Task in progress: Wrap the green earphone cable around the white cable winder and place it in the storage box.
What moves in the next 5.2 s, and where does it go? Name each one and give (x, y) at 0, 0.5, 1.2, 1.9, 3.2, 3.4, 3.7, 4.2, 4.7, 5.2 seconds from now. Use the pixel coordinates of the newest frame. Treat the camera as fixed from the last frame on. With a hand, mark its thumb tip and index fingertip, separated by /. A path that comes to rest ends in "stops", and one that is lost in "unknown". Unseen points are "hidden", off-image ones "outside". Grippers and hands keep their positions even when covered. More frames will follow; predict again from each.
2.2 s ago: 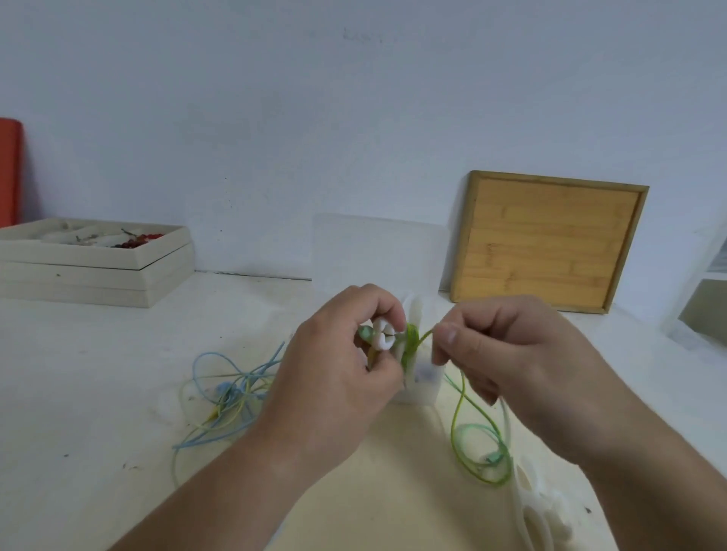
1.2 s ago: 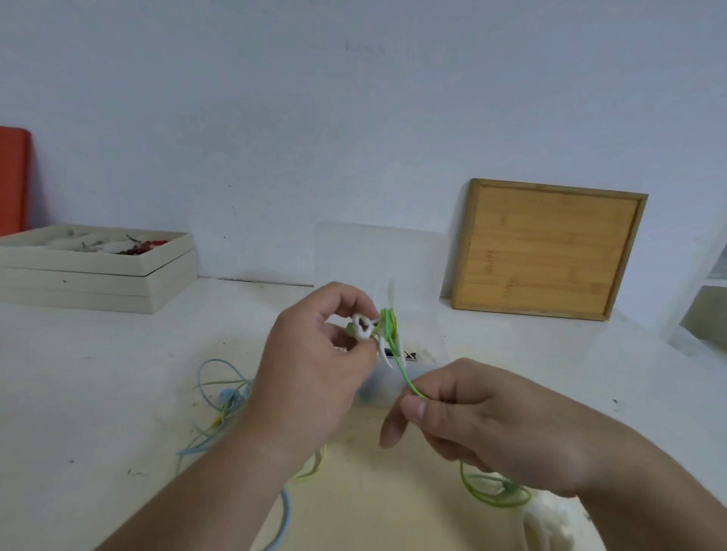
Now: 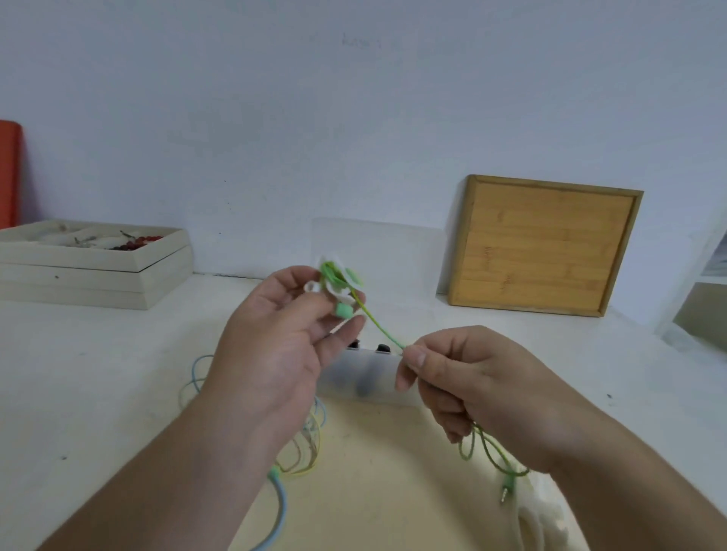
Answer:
white cable winder: (333, 284) (237, 282) (266, 279) (332, 277) (355, 302) (362, 306) (389, 332) (436, 362) (318, 297) (232, 274)
green earphones: (338, 281) (243, 276) (274, 275) (340, 271) (366, 299) (374, 306) (403, 335) (451, 366) (329, 292) (245, 271)
left hand: (337, 296)/(324, 276) (242, 286)/(225, 274) (271, 287)/(256, 268) (334, 288)/(323, 266) (356, 316)/(352, 292) (362, 321)/(367, 300) (372, 342)/(400, 325) (430, 378)/(445, 358) (328, 308)/(317, 284) (238, 285)/(228, 262)
right hand: (401, 353)/(407, 395) (485, 353)/(486, 354) (498, 334)/(491, 353) (403, 373)/(408, 378) (377, 369)/(386, 387) (397, 354)/(400, 383) (428, 346)/(428, 366) (474, 296)/(465, 327) (414, 405)/(400, 422) (530, 320)/(514, 316)

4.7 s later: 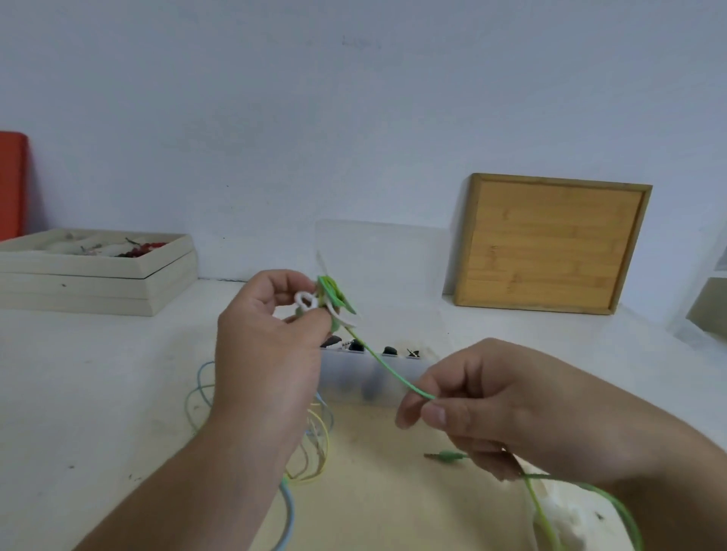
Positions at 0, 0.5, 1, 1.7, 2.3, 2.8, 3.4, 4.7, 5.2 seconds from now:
white cable winder: (323, 300) (236, 278) (359, 301) (371, 310) (386, 323) (439, 368) (393, 323) (431, 373) (418, 340)
green earphones: (334, 295) (248, 275) (371, 295) (383, 307) (399, 323) (453, 372) (406, 320) (444, 379) (432, 337)
left hand: (333, 311)/(321, 287) (242, 289)/(231, 267) (358, 314)/(356, 290) (370, 322)/(372, 302) (385, 338)/(395, 318) (423, 368)/(452, 362) (389, 337)/(395, 314) (417, 375)/(438, 371) (414, 355)/(422, 328)
right hand: (423, 409)/(409, 427) (540, 319)/(523, 316) (402, 366)/(385, 317) (418, 333)/(421, 381) (424, 371)/(427, 406) (478, 286)/(470, 321) (414, 370)/(400, 404) (453, 309)/(464, 343) (432, 345)/(433, 387)

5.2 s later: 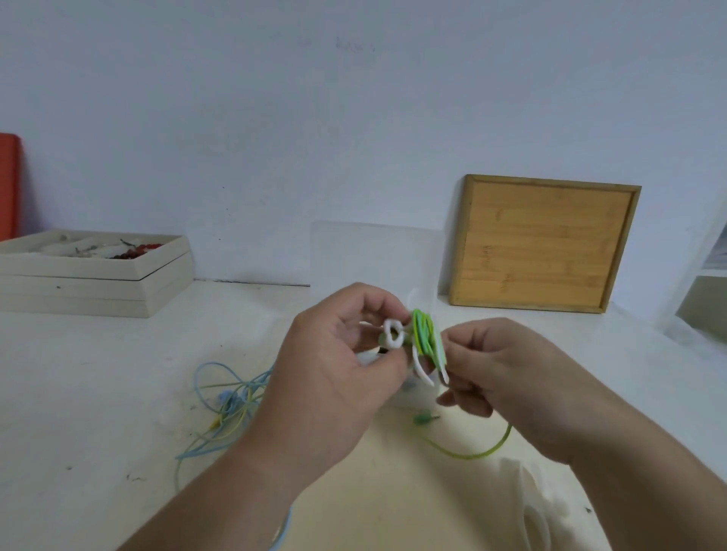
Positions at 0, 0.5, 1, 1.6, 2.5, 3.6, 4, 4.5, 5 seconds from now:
white cable winder: (411, 340) (382, 342) (407, 370) (377, 327) (395, 359) (373, 326) (375, 335) (399, 357) (413, 340)
green earphones: (425, 336) (394, 344) (418, 373) (389, 324) (407, 362) (387, 319) (388, 331) (407, 351) (421, 331)
left hand: (407, 354)/(414, 328) (370, 351)/(390, 331) (390, 369)/(419, 362) (372, 337)/(381, 315) (385, 370)/(409, 355) (381, 338)/(370, 318) (365, 340)/(378, 324) (384, 352)/(398, 349) (396, 354)/(414, 327)
right hand: (425, 345)/(426, 386) (399, 420)/(389, 435) (451, 300)/(448, 328) (402, 380)/(389, 411) (413, 350)/(411, 391) (409, 362)/(391, 385) (414, 356)/(412, 398) (413, 333)/(423, 391) (447, 302)/(469, 366)

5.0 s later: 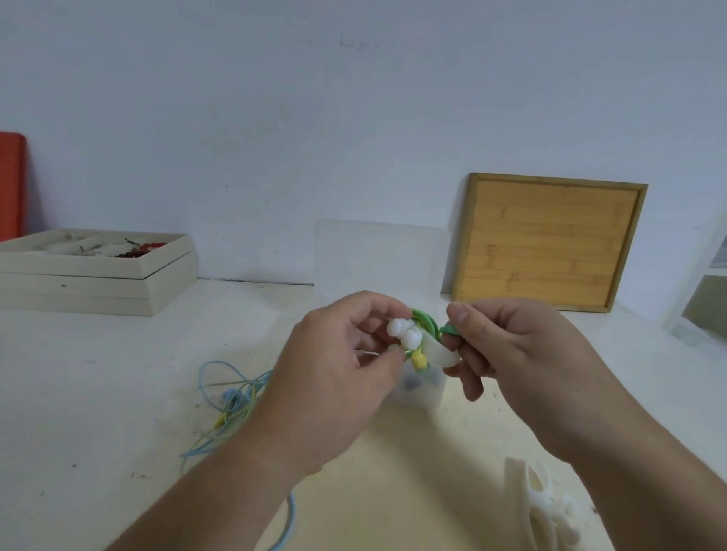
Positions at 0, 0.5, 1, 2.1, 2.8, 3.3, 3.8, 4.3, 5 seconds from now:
white cable winder: (418, 339) (424, 341) (421, 343) (424, 357) (400, 383) (378, 336) (387, 341) (414, 331) (408, 330)
green earphones: (426, 329) (445, 351) (433, 350) (446, 355) (404, 342) (374, 332) (387, 335) (420, 314) (412, 317)
left hand: (401, 352)/(419, 326) (445, 351)/(412, 348) (417, 323)/(442, 314) (443, 361)/(448, 351) (423, 376)/(415, 340) (406, 343)/(386, 331) (421, 340)/(394, 328) (409, 324)/(416, 321) (392, 320)/(380, 288)
right hand: (453, 301)/(475, 365) (458, 295)/(468, 356) (464, 294)/(458, 346) (462, 297)/(463, 352) (396, 352)/(407, 386) (393, 360)/(385, 354) (399, 345)/(399, 354) (415, 315)/(428, 329) (420, 323)/(429, 338)

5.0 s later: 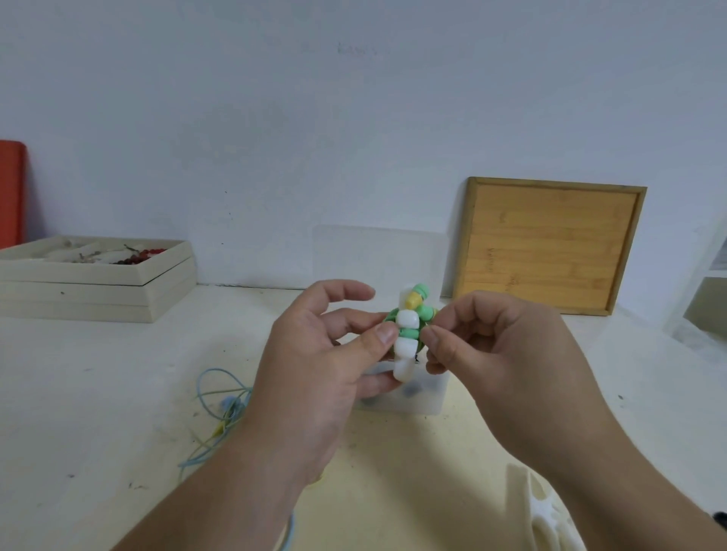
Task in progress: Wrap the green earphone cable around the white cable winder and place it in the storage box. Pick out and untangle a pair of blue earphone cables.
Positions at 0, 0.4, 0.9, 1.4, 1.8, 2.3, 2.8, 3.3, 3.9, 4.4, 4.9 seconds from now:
white cable winder: (407, 337) (409, 347) (349, 309) (387, 316) (390, 337) (396, 349) (382, 347) stops
green earphones: (411, 324) (416, 335) (351, 297) (386, 304) (393, 328) (397, 340) (385, 342) stops
blue earphones: (231, 408) (231, 408) (231, 408) (231, 408) (231, 408) (231, 408) (231, 408) (282, 466) (288, 418) (315, 419) (295, 403)
yellow earphones: (218, 429) (218, 429) (218, 429) (218, 429) (218, 429) (218, 429) (218, 429) (324, 469) (281, 433) (292, 423) (282, 390)
left hand: (391, 327)/(379, 295) (396, 340)/(385, 307) (332, 306)/(325, 289) (371, 306)/(375, 306) (388, 335)/(388, 317) (393, 342)/(397, 338) (314, 347)/(295, 366) (326, 407)/(329, 407) (264, 335)/(278, 324) (237, 365)/(280, 333) (169, 361)/(203, 329)
right hand: (419, 329)/(428, 345) (424, 343)/(449, 337) (470, 296)/(480, 313) (481, 327)/(481, 330) (463, 333)/(461, 337) (455, 340)/(455, 345) (386, 403)/(378, 402) (338, 412)/(335, 406) (418, 376)/(408, 369) (472, 323)/(458, 291) (483, 335)/(486, 379)

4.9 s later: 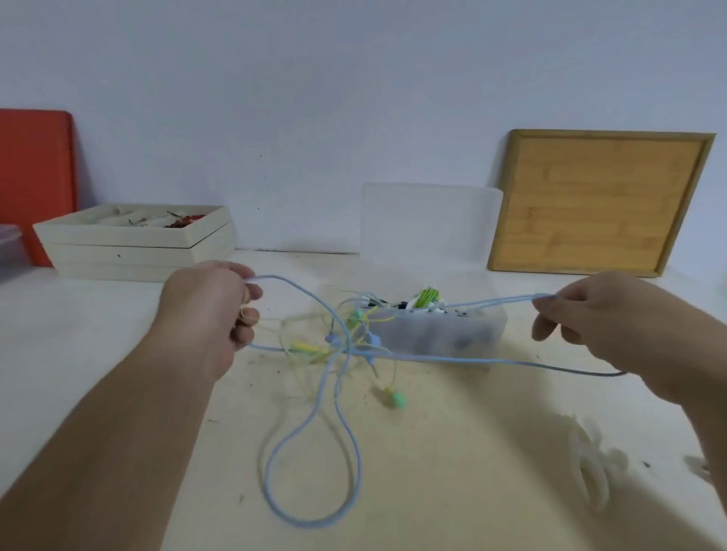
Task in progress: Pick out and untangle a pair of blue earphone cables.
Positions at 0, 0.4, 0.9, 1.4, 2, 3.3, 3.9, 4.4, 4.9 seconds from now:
blue earphones: (350, 347) (380, 372) (414, 354) (415, 375) (409, 383) (367, 368) (404, 349) (385, 405) (378, 384)
yellow earphones: (329, 341) (346, 386) (400, 355) (389, 387) (387, 389) (338, 370) (368, 332) (368, 372) (366, 367)
left hand: (225, 312)/(254, 283) (408, 325)/(386, 311) (300, 320)/(321, 305) (402, 289)/(384, 320) (400, 330)/(393, 344) (353, 244)/(310, 292) (338, 232)/(328, 293) (241, 186)/(244, 259) (231, 181)/(230, 261)
right hand: (529, 289)/(531, 332) (519, 254)/(469, 278) (557, 221)/(510, 224) (555, 315)/(455, 288) (470, 340)/(486, 306) (444, 305)/(471, 356) (545, 243)/(559, 268) (598, 211)/(612, 273) (591, 261)/(616, 267)

